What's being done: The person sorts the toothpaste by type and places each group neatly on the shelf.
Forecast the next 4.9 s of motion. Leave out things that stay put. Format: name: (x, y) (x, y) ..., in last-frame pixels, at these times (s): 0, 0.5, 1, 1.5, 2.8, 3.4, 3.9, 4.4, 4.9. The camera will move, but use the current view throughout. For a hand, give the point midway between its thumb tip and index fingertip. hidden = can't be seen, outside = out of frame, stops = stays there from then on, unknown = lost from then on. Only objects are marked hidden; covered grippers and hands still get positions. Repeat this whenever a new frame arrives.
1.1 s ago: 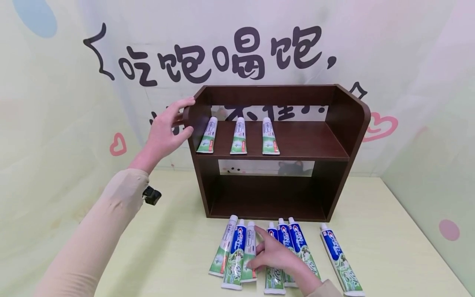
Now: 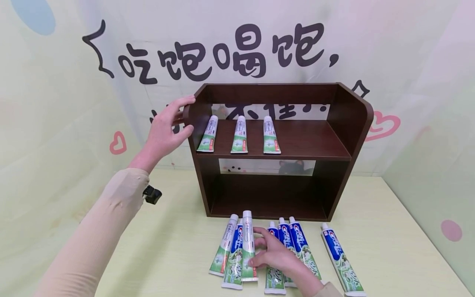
white and green toothpaste tube: (249, 247) (249, 246) (249, 246) (250, 244) (257, 224) (269, 207) (281, 187) (295, 158) (302, 134)
right hand: (242, 243) (242, 243) (243, 242) (243, 241) (251, 221) (262, 205) (275, 186) (288, 157) (294, 134)

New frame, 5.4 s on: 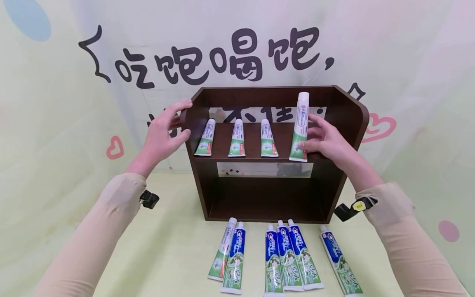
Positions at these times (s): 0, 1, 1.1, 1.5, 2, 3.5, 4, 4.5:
white and green toothpaste tube: (301, 128) (298, 129) (298, 129) (298, 131) (300, 129) (297, 136) stops
right hand: (294, 128) (291, 126) (290, 126) (290, 131) (291, 133) (290, 141) stops

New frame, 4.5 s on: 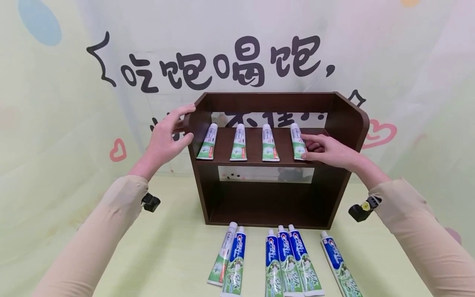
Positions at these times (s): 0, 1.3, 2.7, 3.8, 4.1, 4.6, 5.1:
right hand: (292, 146) (293, 143) (277, 143) (235, 190) (227, 202) (221, 214) (211, 228)

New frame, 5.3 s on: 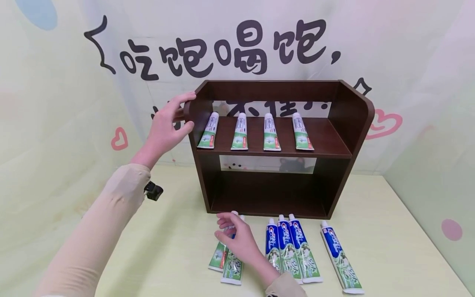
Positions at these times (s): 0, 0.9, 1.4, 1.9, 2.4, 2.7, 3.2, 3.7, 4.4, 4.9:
white and green toothpaste tube: (221, 249) (221, 249) (221, 249) (221, 249) (224, 243) (225, 242) (224, 241) (224, 243) (227, 238) (241, 228)
blue and green Crest toothpaste tube: (235, 259) (243, 248) (253, 248) (257, 249) stops
right hand: (208, 223) (216, 235) (227, 240) (227, 238) (219, 232) (213, 236) (213, 237) (213, 237) (224, 237) (237, 228)

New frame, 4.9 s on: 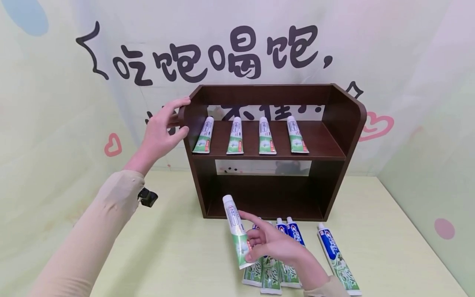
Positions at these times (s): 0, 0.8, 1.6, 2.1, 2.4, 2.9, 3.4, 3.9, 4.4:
white and green toothpaste tube: (237, 233) (275, 207) (318, 165) (326, 158) (328, 155) (332, 153) (334, 151) (335, 149) (335, 147)
right hand: (234, 232) (269, 207) (313, 169) (322, 161) (324, 161) (326, 162) (330, 160) stops

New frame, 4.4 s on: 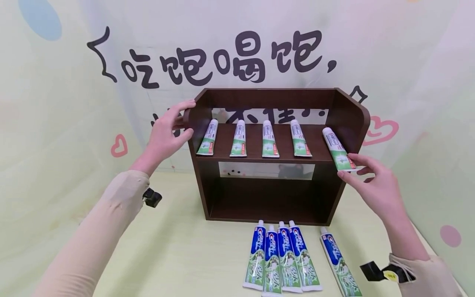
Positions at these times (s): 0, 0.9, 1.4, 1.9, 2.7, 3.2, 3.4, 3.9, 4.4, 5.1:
white and green toothpaste tube: (338, 150) (336, 145) (335, 142) stops
right hand: (336, 163) (332, 160) (331, 156) (330, 153) (331, 151) (331, 152) (330, 153) (335, 172) (338, 192) (333, 213)

